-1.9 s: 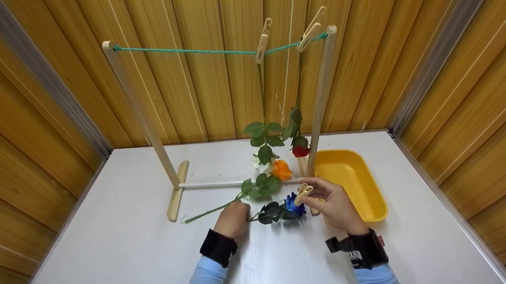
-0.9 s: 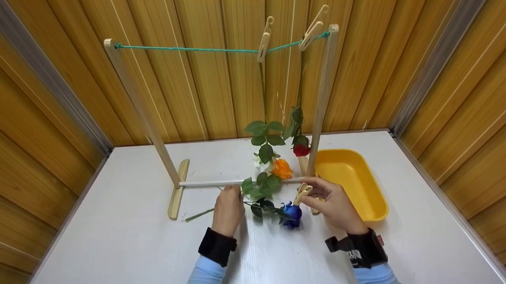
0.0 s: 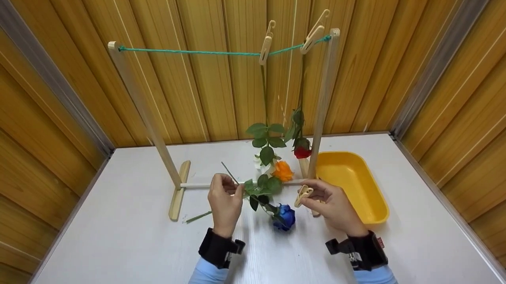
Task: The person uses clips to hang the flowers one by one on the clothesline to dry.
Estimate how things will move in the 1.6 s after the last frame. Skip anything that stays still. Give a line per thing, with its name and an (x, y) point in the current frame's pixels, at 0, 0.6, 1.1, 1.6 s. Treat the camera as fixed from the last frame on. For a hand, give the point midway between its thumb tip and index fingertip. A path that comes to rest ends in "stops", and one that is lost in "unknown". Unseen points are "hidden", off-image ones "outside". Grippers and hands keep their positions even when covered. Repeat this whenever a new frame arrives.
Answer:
blue rose: (262, 203) (257, 209) (250, 207) (240, 189)
beige clothespin: (303, 195) (303, 194) (300, 186) (294, 161)
left hand: (242, 186) (250, 183) (251, 180) (246, 160)
right hand: (304, 195) (305, 195) (303, 187) (297, 163)

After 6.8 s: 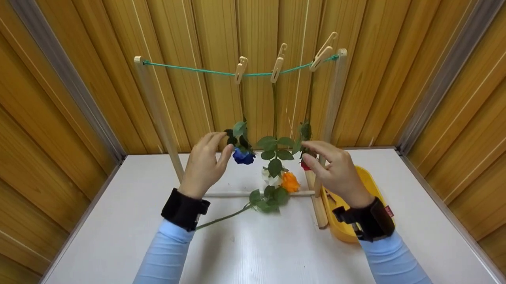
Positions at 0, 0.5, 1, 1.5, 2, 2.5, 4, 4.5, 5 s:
pale pinkish-white clothespin: (330, 196) (330, 196) (330, 196) (330, 196) (330, 196) (330, 196) hidden (330, 194) (334, 184)
left hand: (234, 142) (245, 170) (259, 194) (266, 200) (276, 204) (292, 208) (328, 217) (326, 216) (310, 211)
right hand: (308, 153) (309, 181) (313, 195) (322, 193) (332, 195) (341, 192) unknown

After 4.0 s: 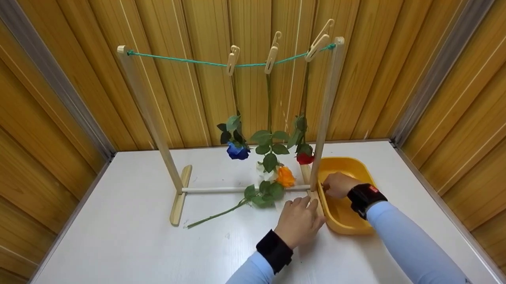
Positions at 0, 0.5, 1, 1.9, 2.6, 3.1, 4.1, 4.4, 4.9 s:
pale pinkish-white clothespin: hidden (326, 188) (331, 178) (295, 203) (289, 210) (288, 206) (293, 207) stops
left hand: (325, 211) (322, 211) (306, 206) (285, 205) (286, 215) (288, 220) (261, 209) (241, 209) (235, 216)

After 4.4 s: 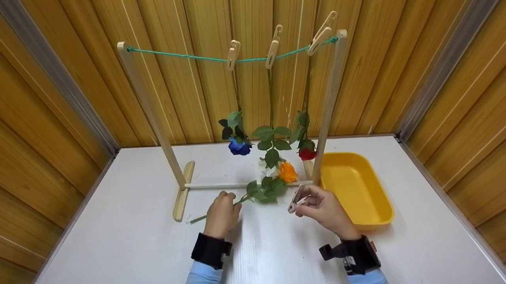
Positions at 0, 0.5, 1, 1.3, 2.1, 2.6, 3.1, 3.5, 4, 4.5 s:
orange rose: (255, 193) (255, 193) (256, 196) (256, 198) (260, 198) (264, 207) (263, 206) (261, 204) (256, 201) (254, 194)
left hand: (243, 205) (238, 212) (240, 216) (239, 218) (240, 211) (241, 216) (239, 214) (235, 210) (233, 204) (231, 187)

